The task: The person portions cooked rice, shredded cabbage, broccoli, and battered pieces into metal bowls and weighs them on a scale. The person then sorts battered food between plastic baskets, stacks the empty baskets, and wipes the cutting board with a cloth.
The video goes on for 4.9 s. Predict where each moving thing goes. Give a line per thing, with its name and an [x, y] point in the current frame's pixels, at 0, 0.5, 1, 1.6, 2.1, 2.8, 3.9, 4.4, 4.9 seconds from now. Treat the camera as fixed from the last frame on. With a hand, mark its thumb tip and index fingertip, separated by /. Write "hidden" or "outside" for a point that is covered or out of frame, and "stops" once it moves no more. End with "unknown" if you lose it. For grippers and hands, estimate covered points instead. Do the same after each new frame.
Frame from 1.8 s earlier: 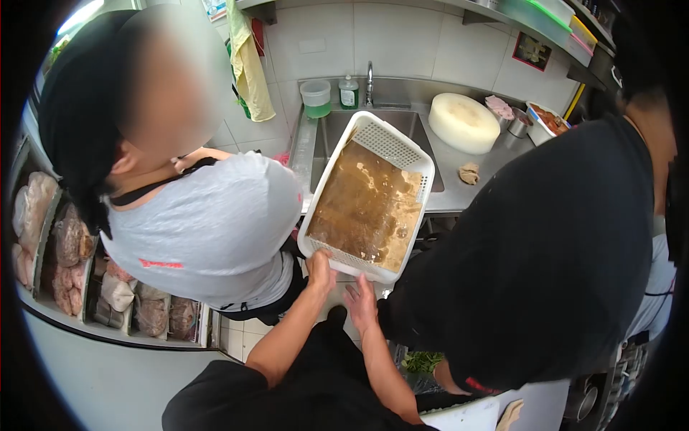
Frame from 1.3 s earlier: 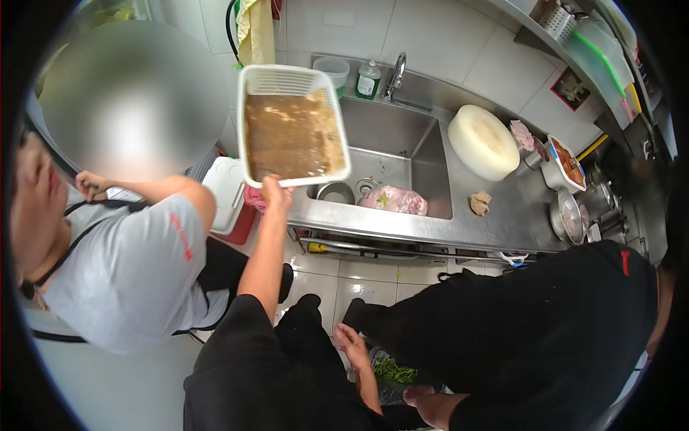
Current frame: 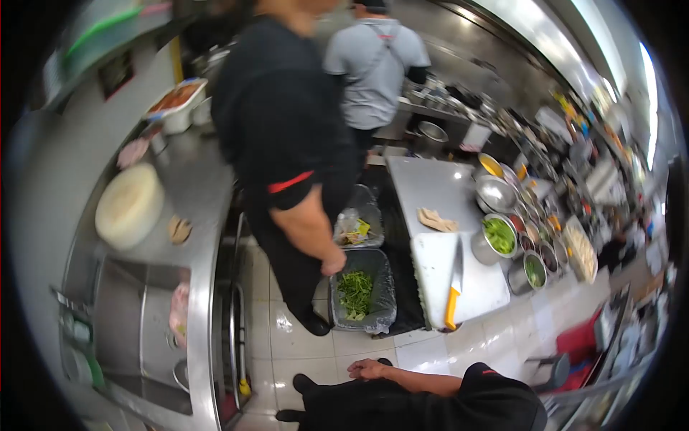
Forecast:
small steel bowl: hidden hidden [546, 205] [546, 205] [546, 205] hidden [591, 235] [569, 261] [566, 273]
left hand: [213, 421]/[211, 423] [388, 366]/[380, 368] [515, 331]/[512, 332] [577, 286]/[573, 287] [584, 264]/[581, 264] [566, 284]/[562, 286] [586, 249]/[577, 246] [569, 273]/[567, 272] [567, 283]/[559, 281]
right hand: [349, 372]/[349, 370] [461, 378]/[462, 383] [533, 328]/[534, 331] [576, 343]/[576, 347] [599, 248]/[601, 246] [541, 218]/[536, 207] [591, 246]/[591, 245] [567, 252]/[566, 239] [562, 257]/[562, 248]

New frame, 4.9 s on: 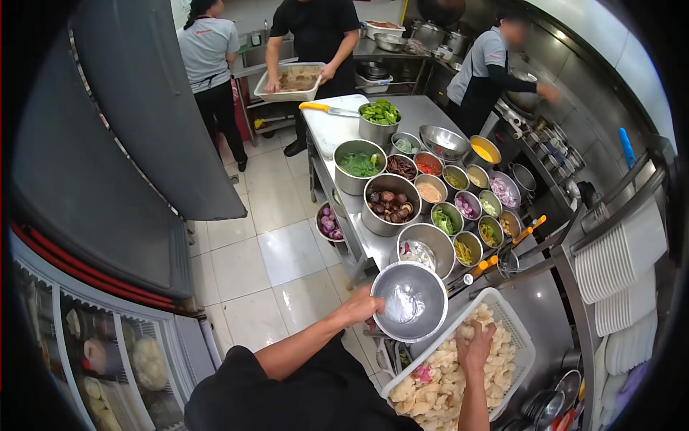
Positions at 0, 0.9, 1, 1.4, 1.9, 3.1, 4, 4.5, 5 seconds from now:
small steel bowl: [408, 302] [412, 309] [415, 310] [423, 307] [466, 348] [440, 323] [437, 322] [449, 340] [454, 354]
handful of battered pieces: hidden [502, 338] [502, 339] [504, 369] [513, 348] [439, 329] [435, 325] [446, 340] [447, 350]
battered piece: hidden hidden hidden hidden hidden hidden [505, 386] [528, 388] [499, 362]
left hand: [382, 305]/[389, 293] [384, 309]/[388, 301] [388, 311]/[392, 300] [397, 307]/[403, 302] [444, 342]/[452, 331] [413, 318]/[416, 317] [409, 320]/[412, 315] [422, 334]/[429, 330] [430, 347]/[437, 339]
right hand: [460, 336]/[476, 321] [508, 326]/[507, 326] [513, 327]/[508, 331] [528, 344]/[518, 351] [506, 348]/[508, 330] [494, 371]/[504, 368] [496, 392]/[513, 382] [521, 385]/[525, 378] [501, 357]/[508, 343]

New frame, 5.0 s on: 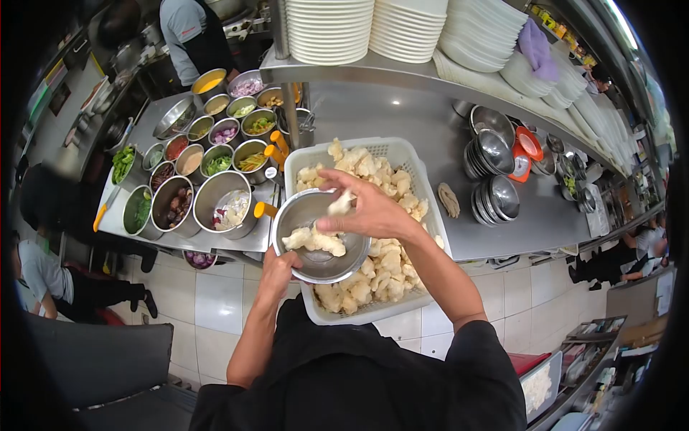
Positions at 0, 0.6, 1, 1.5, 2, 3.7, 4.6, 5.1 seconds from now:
small steel bowl: [321, 236] [300, 221] [365, 259] [396, 275] [419, 256] [454, 223] [340, 257] [367, 216]
clump of battered pieces: hidden hidden hidden hidden hidden hidden [431, 195] [367, 189]
left hand: [295, 258]/[297, 243] [266, 241]/[270, 237] [338, 292]/[320, 260] [376, 305]/[357, 274] [396, 283]/[381, 256] [435, 257]/[418, 240] [335, 293]/[329, 279] [347, 244]/[345, 237]
right hand: [329, 202]/[329, 181] [370, 206]/[383, 174] [377, 208]/[385, 179] [402, 247]/[399, 208] [394, 252]/[390, 214] [395, 243]/[389, 218] [428, 182]/[414, 174] [365, 194]/[355, 170]

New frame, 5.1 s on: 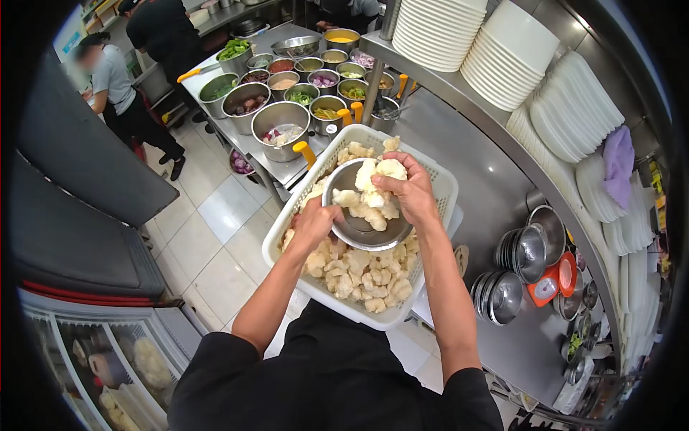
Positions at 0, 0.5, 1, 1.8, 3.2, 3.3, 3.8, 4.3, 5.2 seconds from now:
small steel bowl: [369, 204] [390, 200] [390, 200] [390, 200] [440, 209] [488, 223] [574, 278] stops
clump of battered pieces: [381, 177] [381, 170] [364, 172] [392, 170] hidden hidden hidden hidden hidden
left hand: [336, 212]/[340, 208] [385, 180]/[375, 155] [370, 183]/[372, 156] [397, 171]/[395, 153] [405, 201]/[408, 200] [456, 215]/[457, 214] [566, 270]/[563, 271] [576, 279]/[567, 274] [370, 309]/[366, 301]
right hand: [375, 177]/[383, 156] [381, 166]/[392, 160] [427, 158]/[429, 157] [385, 185]/[396, 158] [396, 276]/[401, 240] [393, 286]/[398, 247] [401, 275]/[400, 252] [382, 239]/[378, 225] [559, 265]/[560, 265]

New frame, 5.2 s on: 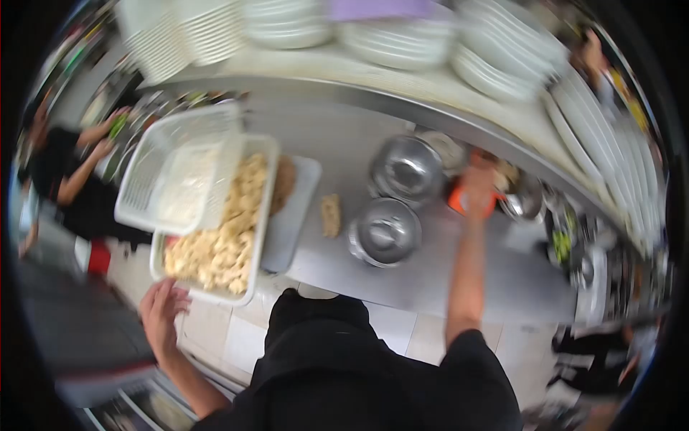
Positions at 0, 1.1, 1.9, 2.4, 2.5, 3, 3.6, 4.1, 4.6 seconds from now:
large white perforated plastic basket: [181, 172] [147, 227] [399, 387] [390, 364] [389, 356] [386, 347] [392, 347] [392, 356] [397, 352]
white perforated plastic basket: hidden hidden hidden [416, 301] [416, 301] [416, 301] [419, 302] [412, 322] [422, 353]
left hand: [165, 282]/[174, 278] [114, 282]/[119, 272] [339, 369]/[339, 364] [378, 318]/[373, 318] [379, 308]/[375, 306] [380, 286]/[378, 283] [390, 277]/[390, 279] [366, 316]/[369, 317] [380, 346]/[379, 344]
right hand: [467, 162]/[470, 162] [237, 225]/[240, 209] [339, 411]/[348, 401] [357, 387]/[355, 384] [360, 380]/[358, 379] [355, 367]/[355, 368] [360, 364]/[360, 365] [360, 366]/[357, 368] [367, 369]/[362, 369]

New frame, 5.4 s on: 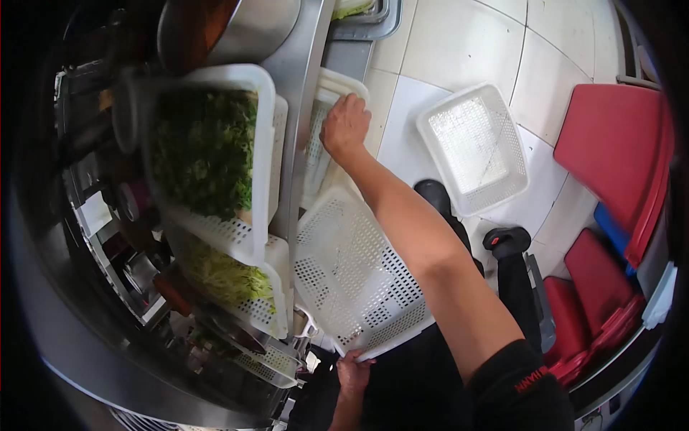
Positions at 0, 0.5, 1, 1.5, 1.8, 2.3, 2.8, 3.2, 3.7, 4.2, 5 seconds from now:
large white perforated plastic basket: [474, 149] [474, 149] [474, 149] [474, 149] [474, 149] [474, 149] [474, 149] [489, 167] [449, 187] [346, 134] [346, 134]
white perforated plastic basket: [361, 275] [369, 285] [441, 265] [493, 231] [487, 222] [464, 218] [439, 246] [394, 312] [378, 337] [390, 318] [353, 181]
smaller white plastic basket: [323, 138] [322, 168] [463, 255] [503, 225] [488, 221] [459, 227] [404, 267] [361, 325] [357, 339] [370, 324] [344, 193]
left hand: [357, 348]/[357, 336] [362, 350]/[363, 339] [396, 312]/[401, 307] [424, 282]/[426, 273] [417, 275]/[417, 262] [416, 262]/[415, 247] [383, 308]/[382, 296] [357, 372]/[355, 360] [352, 389]/[349, 372] [358, 378]/[357, 360] [328, 239]/[322, 228]
right hand: [331, 121]/[343, 106] [367, 146]/[370, 143] [516, 309]/[515, 304] [522, 302]/[522, 281] [513, 301]/[519, 268] [509, 282]/[514, 248] [482, 198]/[482, 204] [525, 250]/[529, 228] [513, 249]/[513, 229] [363, 177]/[376, 171] [443, 238]/[427, 236]

